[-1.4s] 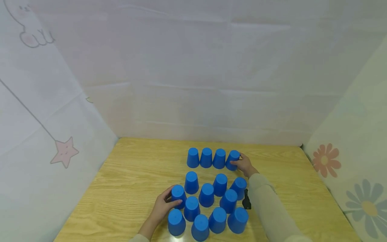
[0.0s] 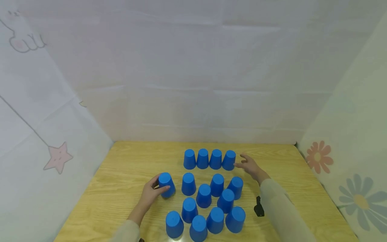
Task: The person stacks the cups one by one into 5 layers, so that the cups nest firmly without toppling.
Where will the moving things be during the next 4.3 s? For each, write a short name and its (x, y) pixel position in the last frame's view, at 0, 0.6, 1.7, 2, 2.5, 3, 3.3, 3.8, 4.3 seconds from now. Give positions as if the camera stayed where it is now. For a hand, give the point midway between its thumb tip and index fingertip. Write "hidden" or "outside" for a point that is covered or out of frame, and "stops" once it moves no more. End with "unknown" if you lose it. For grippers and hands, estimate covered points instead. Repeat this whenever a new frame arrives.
blue plastic cup: (167, 184) (166, 169) (169, 159) (171, 158) (172, 160) (173, 160) stops
left hand: (162, 180) (162, 165) (165, 155) (167, 154) stops
right hand: (233, 160) (237, 162) (247, 185) (247, 195) (238, 207) (235, 210) (231, 211) stops

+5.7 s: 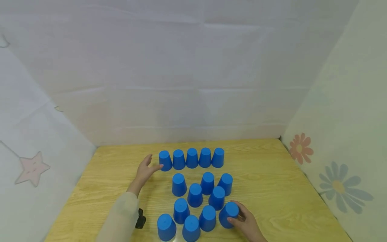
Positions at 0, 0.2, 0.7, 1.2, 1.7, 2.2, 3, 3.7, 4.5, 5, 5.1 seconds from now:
blue plastic cup: (229, 214) (229, 213) (232, 205) (235, 193) (233, 175) (223, 155) (211, 145) (204, 144) (201, 145) stops
left hand: (152, 159) (152, 160) (153, 171) (156, 190) (159, 204) (161, 211) (163, 218) (164, 222) stops
right hand: (223, 208) (224, 206) (229, 197) (230, 186) (228, 169) (218, 150) (206, 139) (199, 138) stops

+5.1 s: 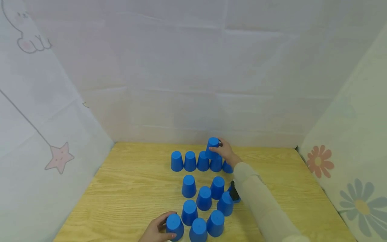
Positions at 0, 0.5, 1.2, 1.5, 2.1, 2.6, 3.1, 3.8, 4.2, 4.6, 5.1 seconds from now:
blue plastic cup: (175, 227) (175, 227) (170, 218) (169, 212) (170, 195) (170, 183) (175, 167) (182, 156) (185, 150) (188, 148) (192, 147)
left hand: (171, 222) (171, 222) (164, 211) (164, 205) (165, 189) (165, 177) (170, 162) (179, 150) (181, 145) (184, 143) (188, 142)
right hand: (209, 143) (212, 143) (220, 147) (223, 151) (228, 161) (231, 174) (235, 184) (232, 199) (228, 207) (227, 209) (222, 216)

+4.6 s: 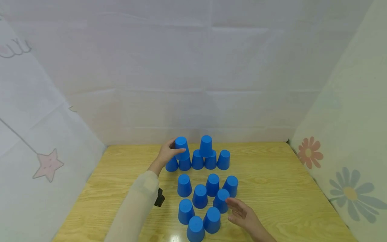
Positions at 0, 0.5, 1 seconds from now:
right hand: (223, 206) (218, 214) (209, 217)

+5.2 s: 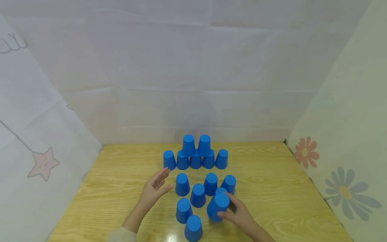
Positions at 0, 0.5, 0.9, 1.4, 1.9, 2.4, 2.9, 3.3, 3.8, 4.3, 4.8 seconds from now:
blue plastic cup: (218, 207) (223, 197) (233, 186) (237, 167) (233, 156) (228, 149) (223, 146) (222, 146) stops
left hand: (165, 177) (169, 191) (174, 200) (177, 203) (179, 204) (182, 203) (182, 205) stops
right hand: (214, 201) (219, 191) (229, 182) (232, 164) (228, 153) (223, 146) (218, 143) stops

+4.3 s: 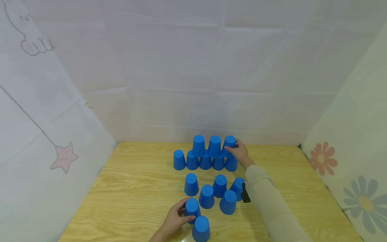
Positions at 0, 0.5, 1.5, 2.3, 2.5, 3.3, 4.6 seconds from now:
blue plastic cup: (192, 210) (192, 211) (192, 210) (186, 206) (182, 202) (170, 176) (178, 150)
left hand: (189, 206) (189, 205) (189, 205) (182, 201) (178, 197) (166, 172) (174, 146)
right hand: (225, 143) (225, 144) (229, 141) (233, 147) (232, 149) (224, 173) (206, 219)

